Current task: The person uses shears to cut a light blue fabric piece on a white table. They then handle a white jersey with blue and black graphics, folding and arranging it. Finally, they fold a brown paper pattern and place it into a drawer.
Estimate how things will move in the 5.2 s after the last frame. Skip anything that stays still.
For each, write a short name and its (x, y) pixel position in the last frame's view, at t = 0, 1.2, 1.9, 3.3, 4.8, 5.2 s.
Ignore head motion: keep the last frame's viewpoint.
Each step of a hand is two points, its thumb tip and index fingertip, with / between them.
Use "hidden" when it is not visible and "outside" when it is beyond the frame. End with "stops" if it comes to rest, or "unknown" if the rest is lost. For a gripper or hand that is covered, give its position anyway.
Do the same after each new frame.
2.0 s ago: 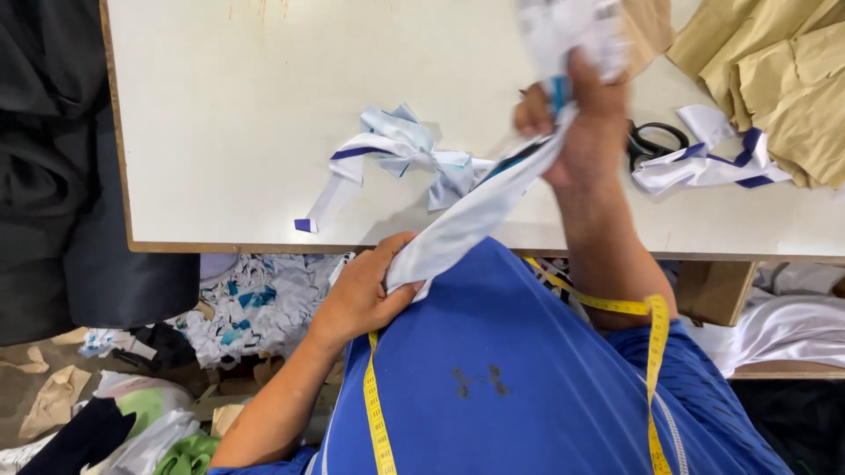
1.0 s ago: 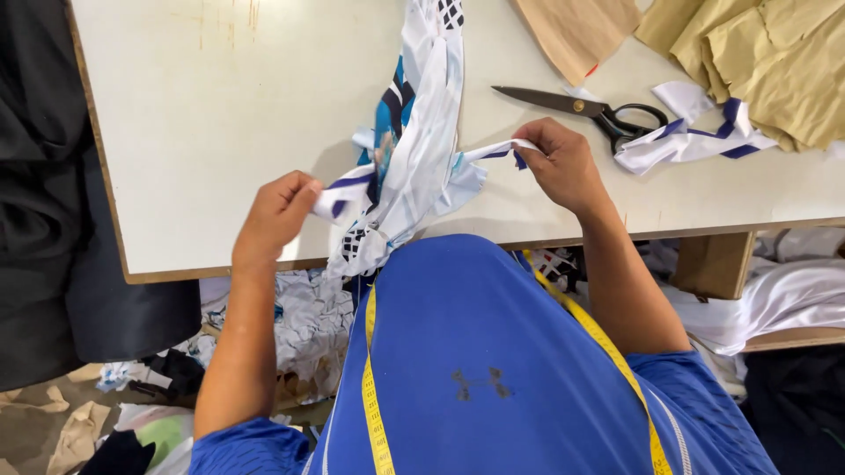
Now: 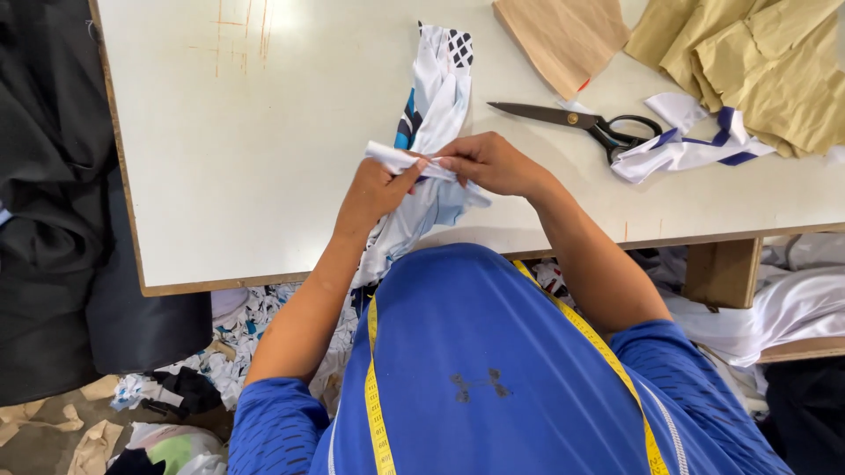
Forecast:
white and purple tie strip knotted on light blue fabric: (429, 169) (403, 178) (391, 199) (404, 180) (416, 186) (407, 193)
left hand: (427, 160)/(423, 186) (286, 199)/(293, 198) (295, 161)/(308, 195) (397, 171)/(405, 180) (411, 192)/(411, 185) (392, 188)/(399, 206)
right hand: (443, 164)/(433, 164) (530, 159)/(530, 154) (518, 134)/(516, 139) (402, 188)/(403, 177) (416, 179)/(414, 184) (413, 185)/(411, 193)

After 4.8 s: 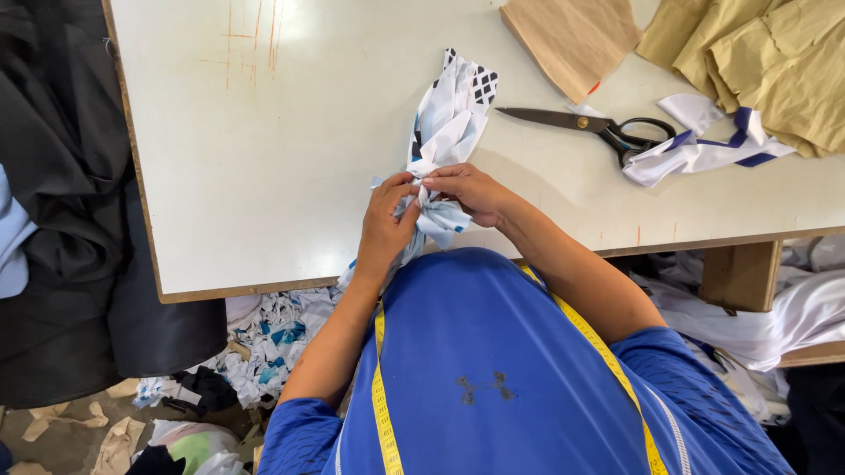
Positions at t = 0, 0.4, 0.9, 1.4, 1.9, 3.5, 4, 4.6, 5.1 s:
white jersey fabric with blue and black graphics: (430, 156) (430, 158) (432, 161) (453, 179) (577, 228) outside hidden hidden hidden
white and purple tie strip knotted on light blue fabric: (422, 195) (414, 202) (416, 204) (417, 224) (508, 256) (789, 462) hidden hidden hidden
left hand: (418, 199)/(418, 193) (399, 196)/(406, 214) (357, 217)/(354, 245) (334, 233)/(318, 226) (496, 253)/(498, 227) (728, 318)/(749, 320) unknown
right hand: (423, 187)/(420, 192) (420, 192)/(418, 200) (426, 203)/(421, 191) (464, 200)/(455, 182) (534, 243)/(495, 233) outside outside outside outside

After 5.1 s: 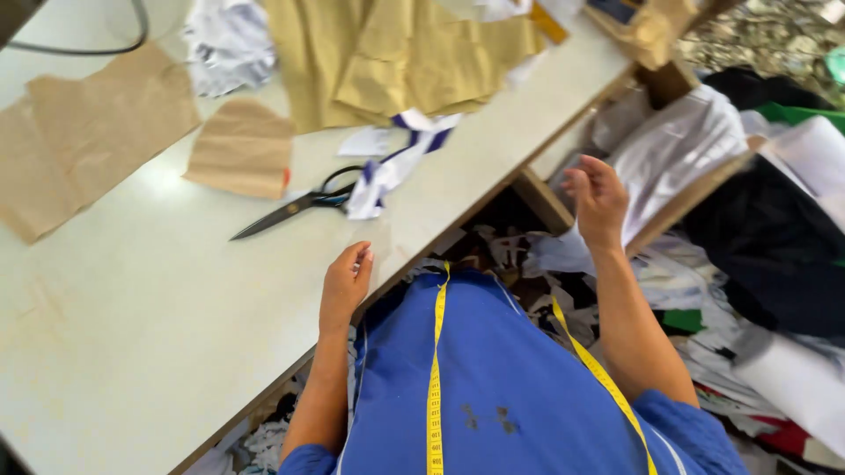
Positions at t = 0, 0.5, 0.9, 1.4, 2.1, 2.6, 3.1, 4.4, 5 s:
white fabric scrap with purple trim: (399, 158) (402, 140) (405, 137) (368, 174) (385, 135) (381, 129) (369, 132) hidden hidden
black tailor's shears: (301, 205) (301, 205) (297, 219) (252, 268) (239, 262) stops
small brown paper sleeve pattern: (240, 149) (240, 149) (240, 149) (240, 149) (242, 172) (117, 127) (112, 146) (150, 193) (142, 191)
large brown paper pattern: (86, 132) (86, 132) (86, 132) (86, 132) (86, 132) (86, 132) (101, 160) (119, 203) (117, 201)
small white fabric scrap: (364, 141) (364, 141) (364, 146) hidden hidden hidden hidden (257, 48) (193, 50)
small blue and white fabric scraps: hidden hidden (303, 187) (320, 194) (340, 148) (329, 125) (317, 118) (147, 61) (147, 58)
left hand: (370, 255)/(368, 244) (267, 245)/(265, 235) (296, 259)/(281, 239) (251, 241)/(242, 232) (224, 201)/(207, 205) (79, 139)/(44, 117) (184, 139)/(159, 136) (204, 164)/(169, 163) (196, 162)/(169, 164)
right hand: (578, 172)/(583, 158) (362, 186)/(376, 181) (399, 159)/(403, 150) (356, 209)/(340, 200) (374, 162)/(360, 152) (370, 143)/(356, 134) (357, 129)/(343, 123) (313, 145)/(294, 139) (189, 51)/(179, 46)

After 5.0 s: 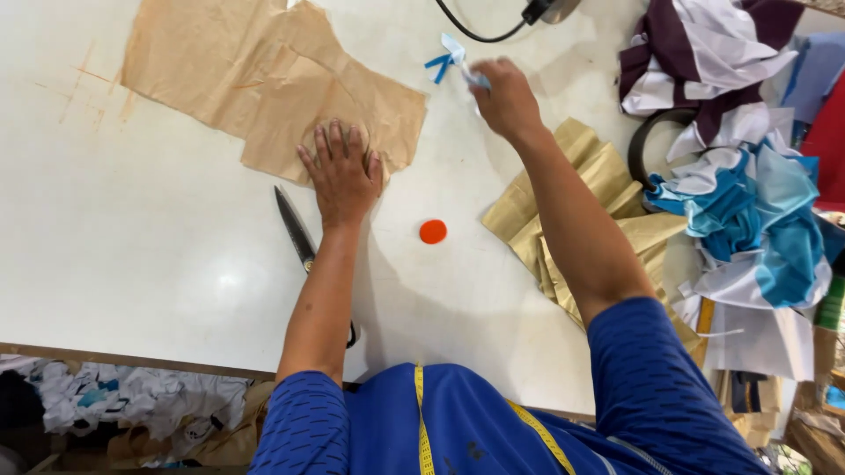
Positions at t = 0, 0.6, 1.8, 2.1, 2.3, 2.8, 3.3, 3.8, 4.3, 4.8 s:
black tailor's shears: (309, 261) (309, 261) (283, 282) (350, 264) (395, 253) stops
small brown paper sleeve pattern: (304, 112) (297, 106) (64, 175) (68, 173) (102, 187) (145, 265) (151, 283) (148, 268) (145, 252) (157, 266)
large brown paper pattern: (271, 86) (289, 71) (54, 134) (82, 128) (122, 145) (163, 222) (175, 229) (167, 226) (174, 228) (194, 218)
round red tailor's chalk: (433, 231) hidden (320, 266) (354, 262) (375, 259) (427, 253) stops
small white fabric scrap: (478, 90) outside stops
small blue and white fabric scraps: (449, 59) outside stops
left hand: (374, 154)/(354, 129) (378, 164)/(352, 127) (150, 229)/(133, 200) (156, 235)/(144, 204) (172, 259)/(167, 227) (175, 294)/(174, 264) (133, 233)/(125, 229) (25, 182)/(31, 175) (194, 299)/(193, 291) (169, 360)/(186, 305)
right hand: (473, 85)/(471, 70) (264, 250)/(223, 203) (255, 314)/(287, 259) (320, 276)/(361, 241) (358, 266)/(408, 233) (228, 352)/(236, 305) (223, 344)/(227, 304) (217, 337)/(239, 308) (212, 342)/(237, 318) (180, 335)/(194, 333)

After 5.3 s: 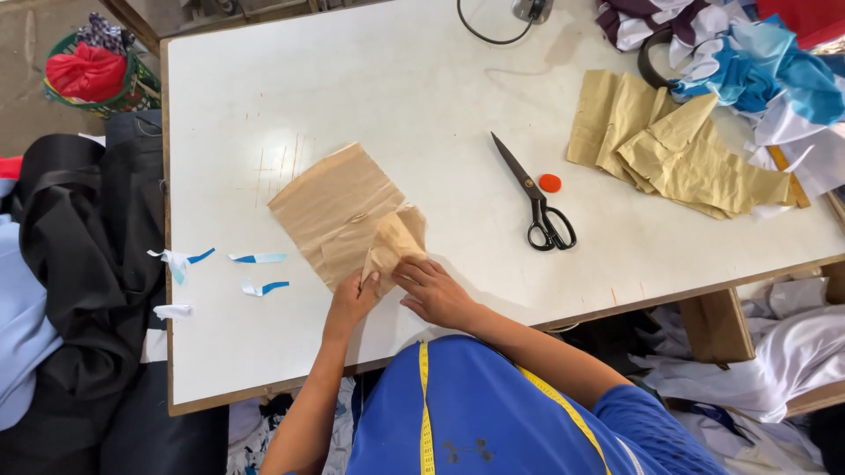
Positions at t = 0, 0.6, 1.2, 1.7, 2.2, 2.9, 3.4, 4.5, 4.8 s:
small brown paper sleeve pattern: (392, 241) (376, 254) hidden hidden hidden hidden hidden hidden hidden
large brown paper pattern: (350, 222) (359, 222) (368, 227) (371, 234) (375, 238) (381, 246) (386, 253) (598, 265) (582, 298)
left hand: (375, 272)/(377, 282) (367, 293)/(360, 275) (370, 290)/(365, 271) (372, 283)/(376, 271) (381, 286)/(378, 278) (394, 290)/(394, 272) (396, 285)/(398, 277) (581, 288)/(579, 245) (545, 306)/(547, 299)
right hand: (397, 300)/(391, 279) (401, 294)/(396, 282) (401, 279)/(396, 272) (403, 284)/(393, 275) (404, 280)/(399, 277) (406, 274)/(401, 264) (413, 289)/(409, 270) (601, 287)/(596, 276) (595, 314)/(594, 309)

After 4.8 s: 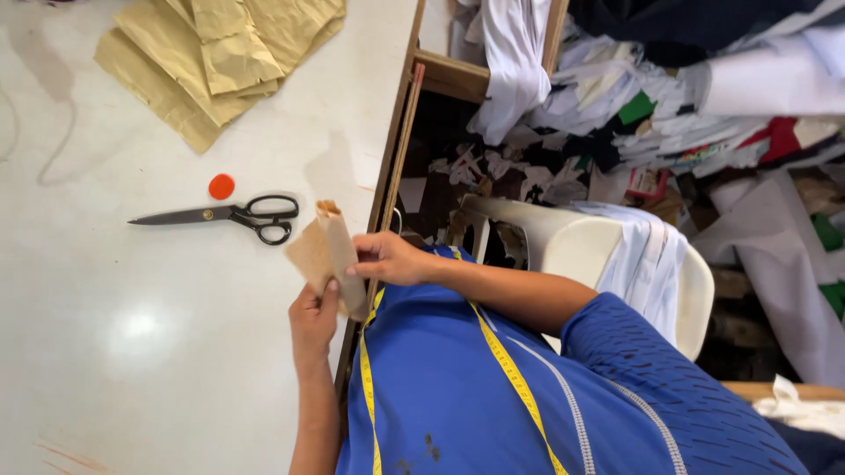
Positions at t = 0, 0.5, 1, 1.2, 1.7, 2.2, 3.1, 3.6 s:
large brown paper pattern: (333, 257) (343, 251) (389, 112) (404, 82) (423, 60) (357, 128) (275, 211) (256, 329)
wide rolled brown paper bundle: hidden hidden hidden hidden hidden hidden (301, 148) (262, 304)
left hand: (330, 289)/(327, 277) (351, 271)/(342, 252) (408, 127)/(398, 111) (419, 100)/(410, 86) (422, 75)/(418, 62) (366, 137)/(360, 131) (292, 227)/(282, 214) (268, 341)/(259, 331)
right hand: (343, 271)/(340, 266) (362, 264)/(353, 249) (414, 122)/(398, 112) (422, 96)/(408, 86) (447, 23)/(437, 27) outside (329, 181)/(327, 173) (295, 297)/(299, 281)

